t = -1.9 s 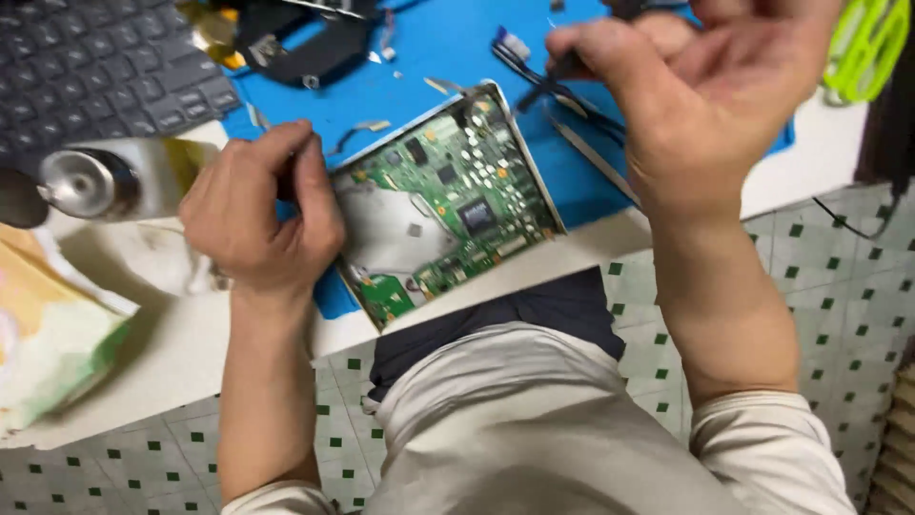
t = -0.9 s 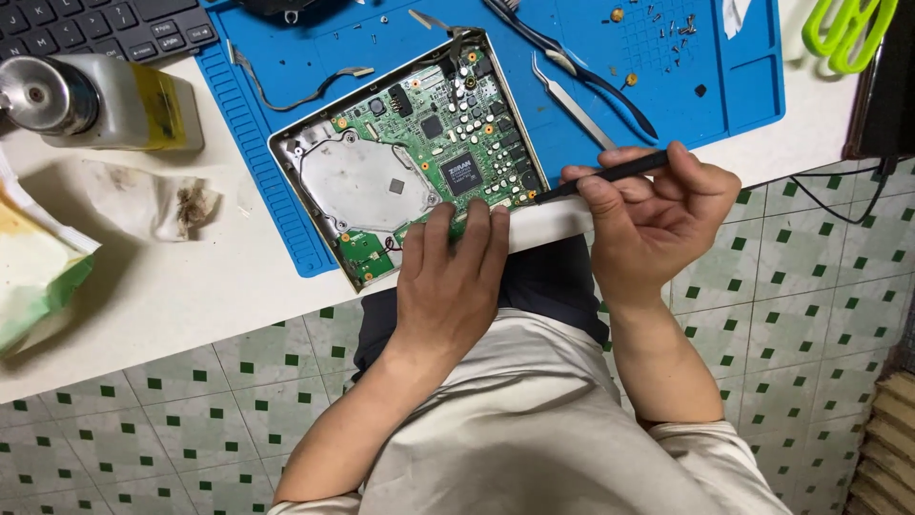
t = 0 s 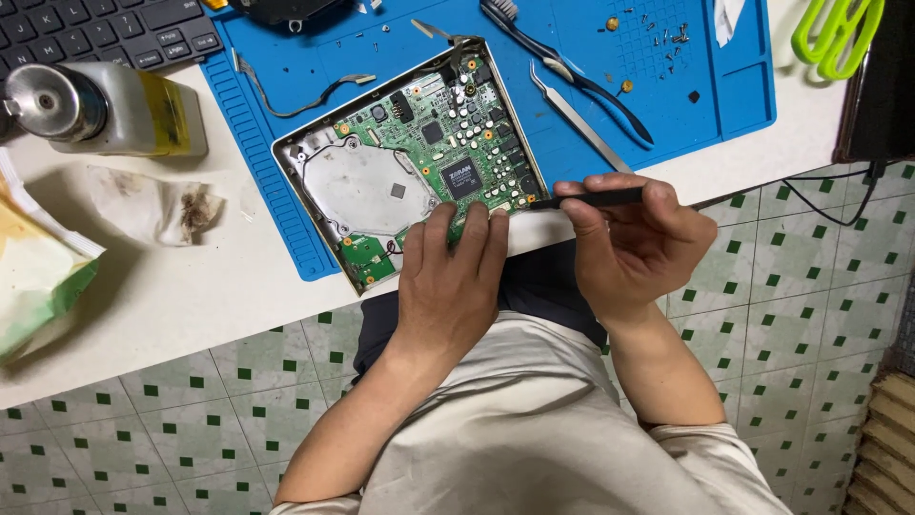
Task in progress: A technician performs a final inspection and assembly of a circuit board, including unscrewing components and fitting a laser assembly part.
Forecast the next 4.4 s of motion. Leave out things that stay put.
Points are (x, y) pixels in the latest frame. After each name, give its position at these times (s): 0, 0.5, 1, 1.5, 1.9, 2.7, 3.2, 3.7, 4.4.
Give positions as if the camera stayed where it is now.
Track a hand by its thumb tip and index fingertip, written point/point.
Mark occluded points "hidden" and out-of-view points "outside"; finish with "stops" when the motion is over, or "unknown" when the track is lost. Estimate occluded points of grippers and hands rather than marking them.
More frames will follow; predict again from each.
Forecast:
black precision screwdriver: (589, 199) (582, 207) (573, 212) (567, 213) (562, 214) (572, 212) (573, 210) (574, 212) (582, 207)
right hand: (576, 203)/(653, 197) (570, 206)/(637, 203) (560, 214)/(619, 206) (552, 219)/(605, 204) (550, 219)/(596, 207) (558, 214)/(620, 205) (560, 212)/(615, 202) (564, 214)/(620, 204) (570, 207)/(637, 202)

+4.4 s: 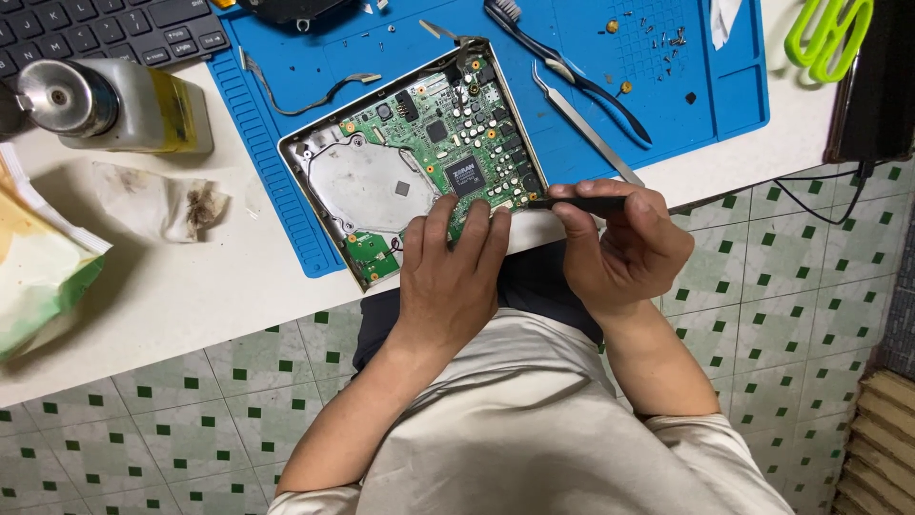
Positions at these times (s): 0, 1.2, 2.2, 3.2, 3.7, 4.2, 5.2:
black precision screwdriver: (583, 203) (567, 222) (571, 214) (562, 196) (541, 209) (554, 199) (556, 201)
right hand: (571, 204)/(637, 198) (547, 223)/(595, 225) (556, 215)/(615, 212) (546, 208)/(589, 187) (526, 217)/(536, 201) (539, 212)/(576, 187) (544, 202)/(580, 196)

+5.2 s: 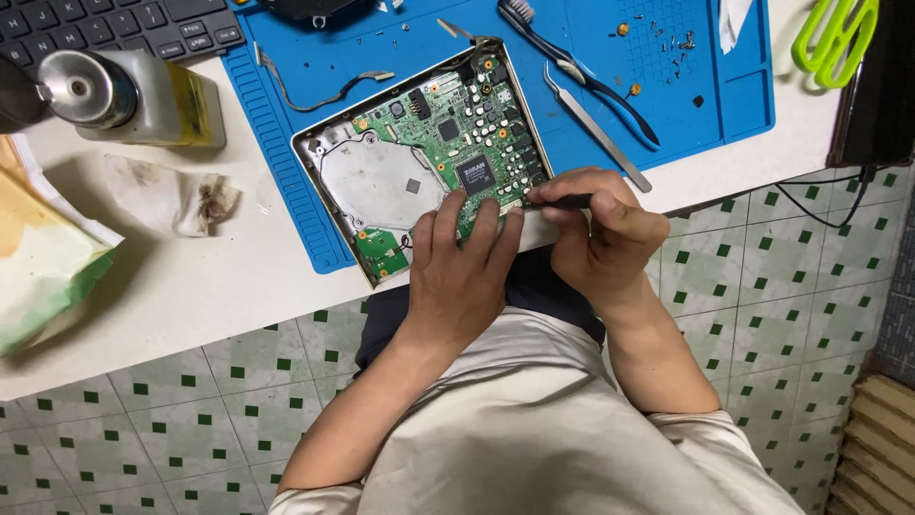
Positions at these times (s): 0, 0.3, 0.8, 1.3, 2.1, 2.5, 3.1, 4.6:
black precision screwdriver: (568, 202) (583, 198) (568, 208) (589, 183) outside outside outside (619, 185)
left hand: (501, 239)/(518, 212) (502, 242)/(520, 212) (492, 251)/(499, 247) (491, 258)/(492, 263) (265, 83)/(290, 70) (255, 65)/(283, 59) (262, 67)/(290, 64) (430, 264)/(448, 247)
right hand: (554, 203)/(593, 197) (562, 203)/(607, 196) (553, 208)/(582, 206) (570, 194)/(635, 167) outside outside outside (633, 183)/(687, 175)

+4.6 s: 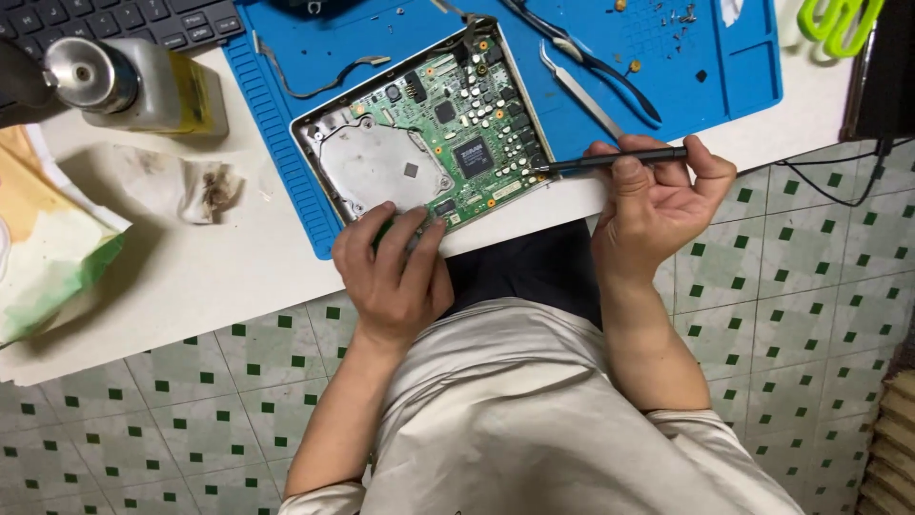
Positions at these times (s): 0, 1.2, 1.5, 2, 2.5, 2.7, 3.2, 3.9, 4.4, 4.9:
black precision screwdriver: (615, 160) (640, 167) (632, 188) (619, 200) (610, 208) (603, 206) (603, 208) (602, 198) (586, 165) (578, 168)
right hand: (628, 157)/(685, 147) (653, 166)/(725, 158) (636, 190)/(711, 196) (615, 202)/(687, 217) (603, 208)/(674, 229) (594, 210)/(650, 219) (588, 206)/(618, 220) (591, 208)/(626, 192) (581, 175)/(616, 145) (565, 178)/(597, 150)

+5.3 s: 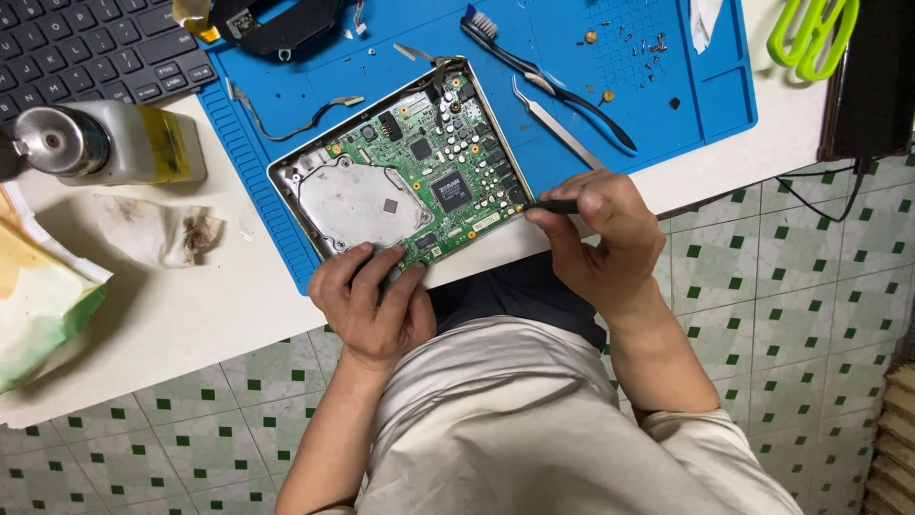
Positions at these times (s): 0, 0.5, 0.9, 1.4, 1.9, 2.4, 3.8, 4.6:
black precision screwdriver: (555, 206) (536, 199) (548, 203) (547, 203) (549, 196) (541, 207) (588, 191) (568, 175)
left hand: (406, 270)/(426, 273) (410, 272)/(429, 269) (409, 271)/(428, 268) (407, 268)/(426, 267) (410, 269)/(426, 265) (410, 268)/(427, 266) (408, 273)/(427, 270) (493, 243)/(498, 230)
right hand: (539, 212)/(579, 192) (532, 213)/(551, 193) (540, 209)/(569, 185) (525, 212)/(576, 189) (536, 203)/(576, 171) (539, 215)/(557, 198) (561, 199)/(652, 164) (546, 191)/(631, 118)

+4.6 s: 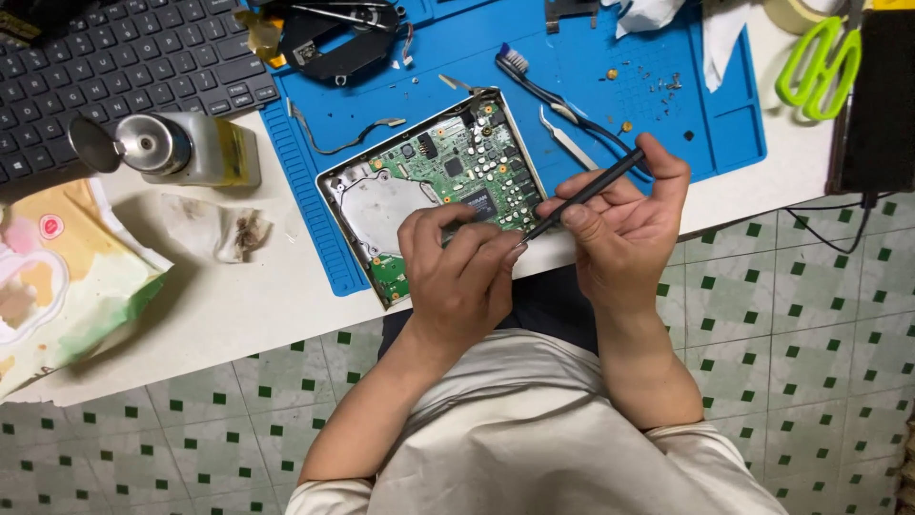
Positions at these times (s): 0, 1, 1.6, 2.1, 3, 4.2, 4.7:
black precision screwdriver: (586, 192) (576, 282) (551, 303) (542, 304) (526, 306) (542, 235) (553, 228)
left hand: (517, 249)/(521, 238) (453, 265)/(450, 261) (466, 271)/(464, 274) (473, 278)/(471, 277) (472, 273)/(473, 280) (485, 224)/(488, 231) (451, 265)/(448, 254)
right hand: (566, 206)/(646, 143) (549, 279)/(653, 292) (524, 304)/(628, 322) (512, 300)/(605, 308) (503, 300)/(511, 300) (522, 235)/(589, 221) (531, 234)/(606, 212)

